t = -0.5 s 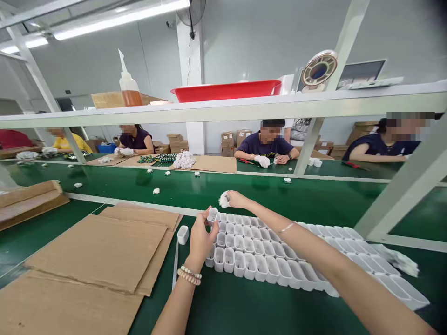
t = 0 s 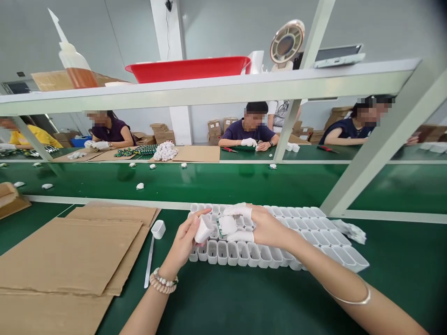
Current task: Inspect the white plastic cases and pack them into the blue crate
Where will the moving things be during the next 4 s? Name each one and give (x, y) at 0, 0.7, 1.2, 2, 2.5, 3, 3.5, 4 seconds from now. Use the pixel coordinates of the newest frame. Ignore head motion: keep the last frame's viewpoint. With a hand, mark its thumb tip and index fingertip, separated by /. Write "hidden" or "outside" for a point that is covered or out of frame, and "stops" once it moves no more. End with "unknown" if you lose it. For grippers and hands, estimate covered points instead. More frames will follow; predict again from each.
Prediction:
white plastic case: (203, 229) (208, 239) (209, 239) (210, 238) (221, 215) (231, 186) (242, 192) (242, 192)
white plastic case: (159, 229) (159, 229) (159, 229) (159, 229) (163, 225) (167, 221) (172, 218) (195, 215)
white plug insert with circuit board: (227, 225) (224, 240) (225, 241) (214, 234) (223, 215) hidden hidden hidden
white plug insert with circuit board: (140, 186) (140, 186) (140, 186) (140, 186) (140, 186) (140, 186) (188, 188) (218, 207)
left hand: (198, 217)/(210, 211) (207, 236)/(207, 231) (214, 237)/(211, 233) (204, 230)/(204, 230) (183, 217)/(183, 207) (152, 237)/(169, 219) (170, 223)/(173, 212) (195, 224)/(193, 210)
right hand: (230, 237)/(221, 217) (228, 246)/(235, 241) (249, 240)/(247, 252) (217, 261)/(210, 234) (224, 222)/(218, 202) (223, 193)/(223, 187) (183, 188)/(184, 186) (217, 219)/(214, 200)

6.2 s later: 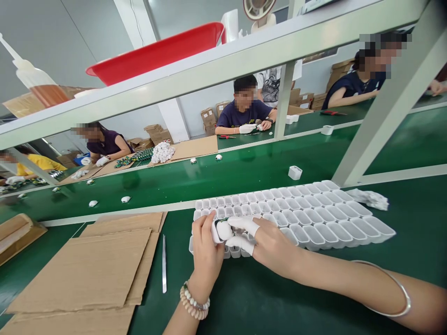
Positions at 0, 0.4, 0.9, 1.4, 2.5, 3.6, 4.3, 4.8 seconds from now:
white plastic case: (218, 231) (219, 233) (266, 178) (294, 172) (322, 175) stops
white plastic case: (191, 246) (191, 246) (191, 246) (191, 246) (191, 246) (191, 246) (192, 250) (175, 223)
white plug insert with circuit board: (224, 230) (222, 231) (264, 176) hidden hidden hidden hidden hidden
left hand: (214, 234)/(214, 212) (222, 235)/(207, 211) (228, 231)/(218, 212) (372, 316)/(382, 298) (361, 280)/(361, 256) (190, 236)/(189, 234) (197, 260)/(192, 258) (179, 227)/(171, 213)
right hand: (234, 235)/(223, 220) (224, 256)/(220, 238) (249, 187)/(241, 176) (264, 178)/(265, 171) (268, 194)/(270, 193) (217, 196)/(212, 192) (234, 181)/(231, 179) (222, 196)/(219, 196)

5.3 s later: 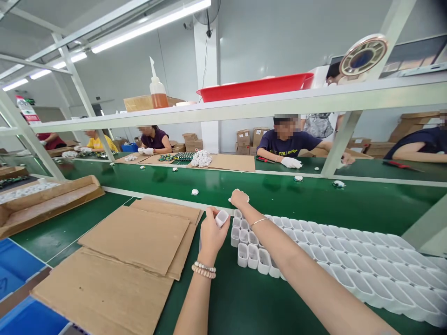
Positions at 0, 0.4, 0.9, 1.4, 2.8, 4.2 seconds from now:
white plastic case: (222, 218) (231, 222) (258, 245) (258, 244) (262, 245) (277, 238)
white plug insert with circuit board: (231, 199) (251, 200) (308, 240) (306, 236) (291, 234) (292, 237)
left hand: (228, 216)/(220, 215) (231, 223)/(232, 212) (256, 242)/(259, 237) (254, 241)/(257, 236) (255, 242)/(260, 236) (264, 251)/(258, 217)
right hand: (229, 198)/(233, 195) (244, 197)/(246, 197) (285, 259)/(273, 238) (287, 256)/(274, 234) (282, 253)/(272, 225) (274, 247)/(271, 237)

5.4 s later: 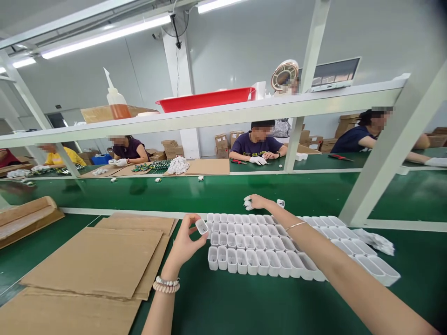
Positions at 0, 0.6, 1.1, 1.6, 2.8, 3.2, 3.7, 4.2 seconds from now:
white plastic case: (201, 226) (220, 232) (231, 239) (232, 240) (232, 243) (231, 242) (229, 239) (229, 238)
white plug insert with circuit board: (248, 203) (244, 211) (247, 228) (245, 232) (242, 237) (241, 237) (236, 230) (235, 231)
left hand: (206, 232)/(201, 221) (224, 239)/(222, 222) (235, 247)/(234, 226) (232, 246)/(235, 226) (235, 252)/(237, 229) (237, 252)/(238, 229) (236, 247)/(233, 225) (234, 246)/(232, 226)
right hand: (244, 204)/(245, 201) (245, 209)/(239, 207) (243, 245)/(235, 224) (245, 248)/(235, 227) (247, 250)/(246, 244) (247, 250)/(235, 230) (243, 244)/(236, 217) (243, 255)/(246, 249)

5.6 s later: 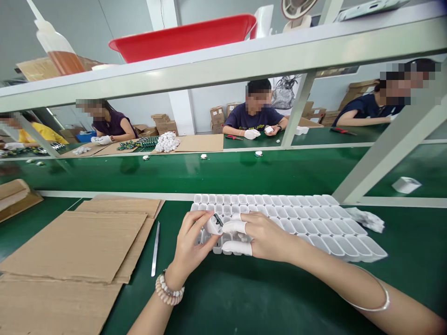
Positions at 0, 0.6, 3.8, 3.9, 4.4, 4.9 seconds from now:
white plastic case: (214, 225) (223, 231) hidden hidden hidden hidden
white plug insert with circuit board: (218, 221) (226, 228) hidden hidden hidden hidden
bunch of cardboard sheets: (77, 245) (77, 245) (77, 245) (77, 245) (81, 244) (72, 236)
left hand: (217, 230)/(216, 213) (226, 241)/(224, 219) outside outside unknown
right hand: (226, 249)/(222, 235) (234, 250)/(233, 243) (165, 312)/(143, 301) (123, 318)/(110, 293) (105, 277)/(99, 263) (99, 258)/(100, 258)

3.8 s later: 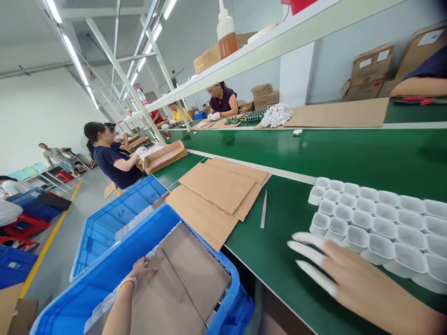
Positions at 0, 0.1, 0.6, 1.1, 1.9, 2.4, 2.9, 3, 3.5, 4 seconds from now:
large cardboard sheet: (162, 302) (159, 298) (87, 316) (120, 207) (198, 214) (210, 198) stops
small cardboard sheet: (198, 268) (198, 268) (198, 268) (198, 268) (198, 268) (198, 268) (198, 268) (198, 268) (173, 271) (135, 276)
bunch of cardboard sheets: (218, 184) (218, 184) (218, 184) (220, 176) (230, 125) (236, 126) (225, 137) (221, 153) (230, 177) (231, 173)
left hand: (156, 267)/(151, 265) (156, 265)/(150, 263) (85, 260)/(81, 262) (83, 252)/(68, 247) (240, 218)/(240, 221) (251, 197)/(246, 195) (198, 225)/(190, 215) (181, 232)/(177, 232) unknown
right hand: (289, 259)/(270, 239) (250, 240)/(240, 220) (228, 210)/(223, 200) (231, 196)/(228, 197) (267, 162)/(253, 149) (275, 159)/(260, 146) (266, 170)/(252, 158) (259, 181)/(244, 172) (253, 200)/(240, 197) (249, 194)/(238, 192)

